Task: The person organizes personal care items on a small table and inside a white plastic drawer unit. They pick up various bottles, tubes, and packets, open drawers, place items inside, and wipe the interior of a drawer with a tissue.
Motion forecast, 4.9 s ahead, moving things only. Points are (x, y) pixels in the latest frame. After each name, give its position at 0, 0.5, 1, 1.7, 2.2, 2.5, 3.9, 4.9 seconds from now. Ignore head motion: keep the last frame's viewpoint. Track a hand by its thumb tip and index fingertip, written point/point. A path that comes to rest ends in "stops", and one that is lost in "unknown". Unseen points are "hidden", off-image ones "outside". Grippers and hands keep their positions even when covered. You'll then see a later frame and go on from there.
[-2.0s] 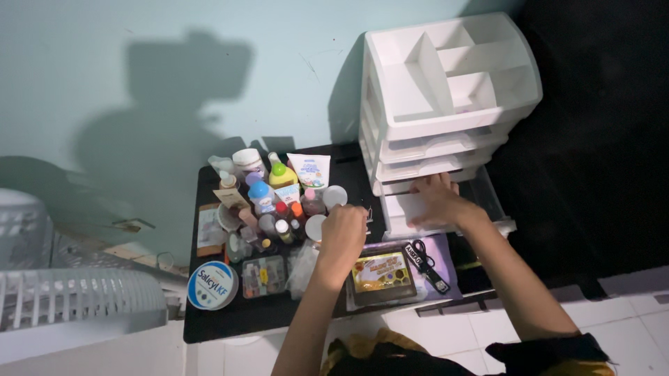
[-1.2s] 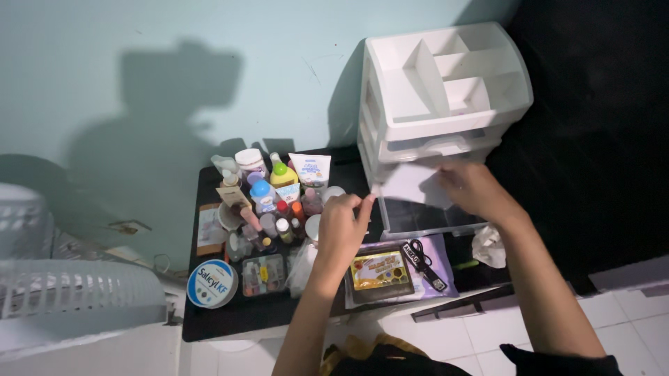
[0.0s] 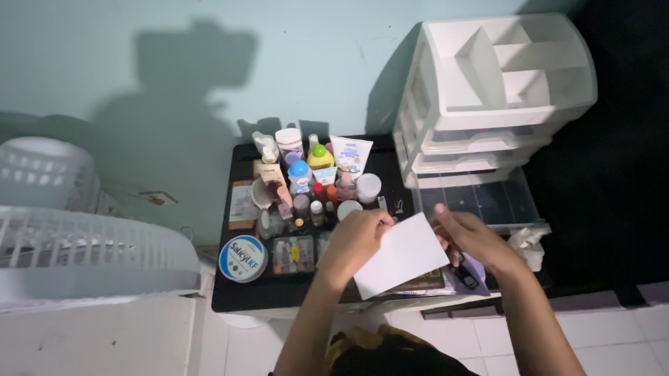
white paper card: (399, 256) (423, 264) (424, 257) (421, 253) (423, 252) (421, 255) (405, 251) (405, 251)
purple Mitu baby wipes pack: (455, 280) (455, 280) (459, 276) (465, 258) (464, 265) (465, 281) (469, 323) (501, 280)
coiled black USB cable: (465, 274) (465, 274) (465, 274) (465, 274) (465, 274) (465, 274) (512, 314) (438, 272)
brown box with yellow label: (420, 282) (424, 282) (427, 282) (437, 279) (436, 283) (429, 283) (404, 279) hidden
left hand: (386, 225)/(390, 226) (418, 249)/(417, 236) (417, 299)/(419, 252) (420, 287)/(420, 255) (422, 284)/(426, 256) (421, 285)/(427, 257) (489, 313)/(510, 294) (415, 266)/(411, 238)
right hand: (431, 217)/(426, 237) (446, 244)/(447, 255) (463, 247)/(461, 236) (453, 285)/(443, 294) (440, 282)/(432, 300) (442, 290)/(428, 300) (485, 326)/(478, 332) (511, 294)/(502, 290)

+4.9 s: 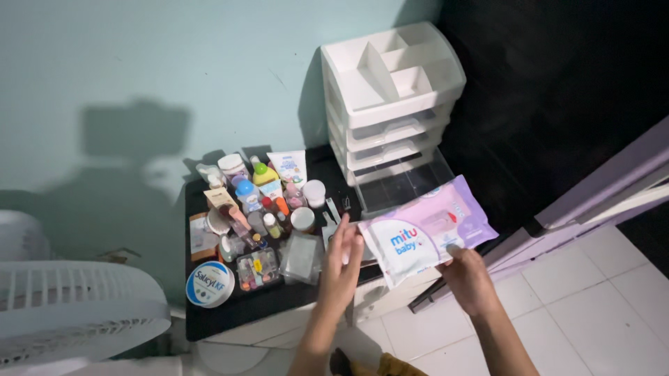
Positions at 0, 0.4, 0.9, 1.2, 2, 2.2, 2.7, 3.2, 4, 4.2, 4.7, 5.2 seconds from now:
purple Mitu baby wipes pack: (426, 231) (396, 236) (399, 243) (410, 236) (411, 245) (407, 245) (401, 247) (406, 244) (408, 242) (408, 242) (408, 245) (402, 247)
coiled black USB cable: (381, 242) (353, 235) stops
left hand: (362, 243)/(355, 221) (363, 254)/(369, 243) (373, 260)/(380, 250) (380, 256)/(389, 247) (397, 260)/(396, 252) (396, 261)/(397, 255) (387, 264)/(390, 252) (403, 270)/(395, 249) (402, 261)/(399, 252) (402, 261)/(399, 252) (398, 259)/(395, 251) (392, 260)/(390, 248)
right hand: (454, 249)/(445, 248) (436, 242)/(443, 238) (425, 237)/(432, 234) (403, 266)/(407, 259) (426, 250)/(429, 239) (421, 251)/(425, 241) (420, 255)/(420, 242) (418, 254)/(420, 241) (420, 251)/(424, 241) (422, 252)/(427, 245) (458, 239)/(457, 237) (423, 252)/(419, 240)

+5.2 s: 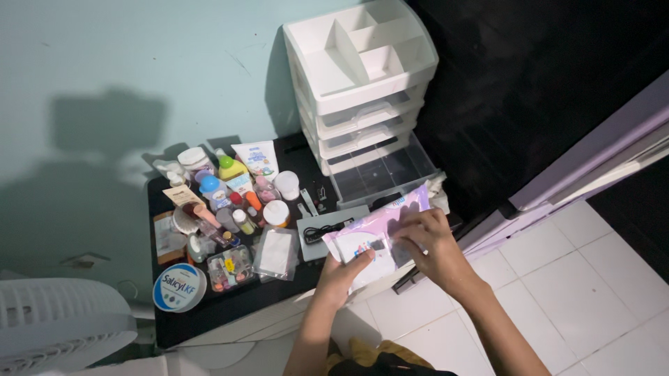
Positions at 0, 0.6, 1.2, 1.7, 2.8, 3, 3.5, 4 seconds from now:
purple Mitu baby wipes pack: (378, 240) (388, 242) (385, 238) (379, 245) (376, 245) (368, 251) (321, 257) (308, 246)
white wet wipe: hidden (420, 220) (429, 223) (486, 232) (429, 260) (428, 265) (388, 259) (387, 253)
left hand: (370, 254)/(367, 240) (370, 258)/(365, 243) (374, 252)/(371, 240) (368, 255)/(367, 244) (355, 257)/(364, 245) (347, 259)/(356, 247) (279, 276)/(278, 257) (264, 254)/(240, 240)
right hand: (400, 245)/(395, 233) (453, 192)/(448, 194) (462, 199)/(454, 201) (506, 191)/(497, 195) (394, 245)/(445, 191) (394, 242)/(426, 188) (352, 244)/(362, 199) (341, 234)/(360, 206)

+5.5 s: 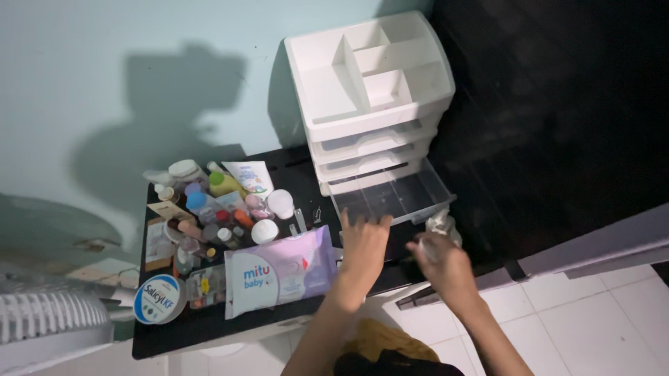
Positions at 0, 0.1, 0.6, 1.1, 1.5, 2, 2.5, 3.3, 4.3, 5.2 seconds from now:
white paper card: (316, 266) (316, 266) (316, 266) (316, 266) (316, 266) (316, 266) (332, 268) (325, 265) stops
purple Mitu baby wipes pack: (280, 272) (280, 272) (280, 272) (280, 272) (280, 272) (280, 272) (278, 268) (266, 267) (255, 269) (260, 273)
white wet wipe: (431, 256) (420, 283) (419, 278) (417, 274) (406, 268) (399, 274) (400, 269) (403, 270) (400, 270) (398, 271)
left hand: (377, 239)/(386, 221) (381, 242)/(387, 221) (381, 237)/(387, 224) (320, 167)/(344, 122) (320, 155)/(338, 120) (322, 153)/(337, 114) (368, 276)/(364, 251) (343, 277)/(343, 255) (356, 240)/(324, 207) (338, 167)/(318, 157)
right hand: (413, 245)/(415, 232) (395, 270)/(400, 257) (415, 218)/(401, 229) (409, 213)/(403, 224) (409, 209)/(402, 213) (406, 217)/(400, 224) (412, 213)/(408, 219) (414, 213)/(410, 223) (413, 215)/(410, 221) (409, 215)/(401, 228)

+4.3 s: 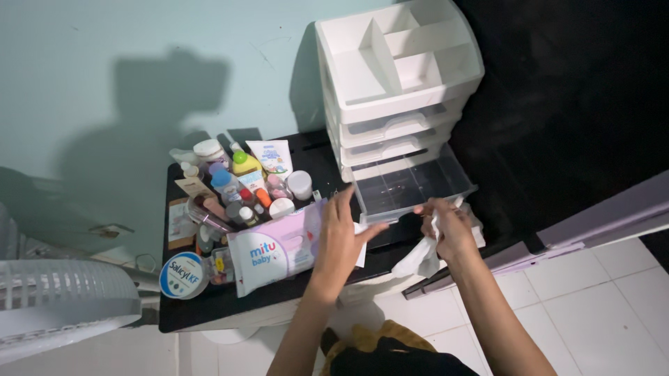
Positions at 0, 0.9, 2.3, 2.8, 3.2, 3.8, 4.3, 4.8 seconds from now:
white wet wipe: (419, 254) (417, 255) (395, 207) (404, 219) (405, 232) (412, 240) (417, 247) (443, 275)
clear plastic drawer: (397, 147) (397, 147) (401, 147) (412, 159) (418, 170) (420, 171) (421, 181) (428, 199)
left hand: (381, 221)/(349, 189) (360, 152)/(340, 142) (345, 168)/(340, 142) (346, 165)/(338, 145) (344, 165)/(339, 153) (343, 163)/(342, 157) (342, 164)/(342, 157) (336, 165)/(337, 146)
right hand: (432, 201)/(430, 206) (429, 201)/(421, 213) (406, 139)/(402, 149) (433, 161)/(411, 174) (429, 175)/(416, 194) (434, 186)/(425, 198) (447, 190)/(431, 200) (466, 214)/(456, 237)

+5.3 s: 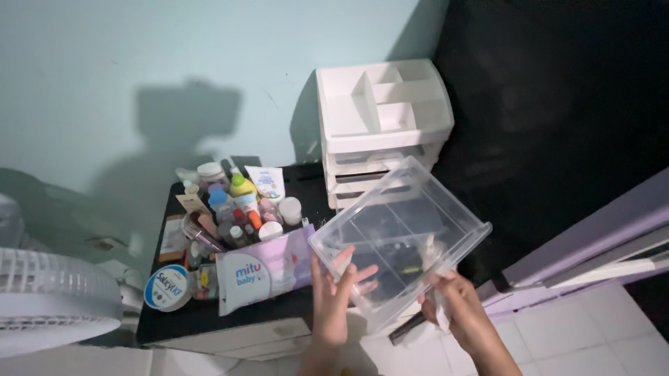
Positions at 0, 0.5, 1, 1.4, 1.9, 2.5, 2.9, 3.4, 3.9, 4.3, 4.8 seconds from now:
white wet wipe: (439, 311) (509, 344) (438, 348) outside outside outside outside outside outside outside outside
clear plastic drawer: (399, 240) (394, 283) (410, 351) outside outside outside outside outside outside outside outside
left hand: (347, 269)/(324, 243) (323, 298)/(333, 279) (354, 342)/(339, 301) outside/(375, 330) outside/(390, 346) outside/(376, 341) outside/(388, 342) outside/(396, 351) outside/(404, 357) outside/(403, 345) outside/(411, 334)
right hand: (442, 275)/(427, 287) (518, 334)/(507, 317) (477, 336)/(480, 317) outside outside outside outside outside/(452, 373) outside outside outside

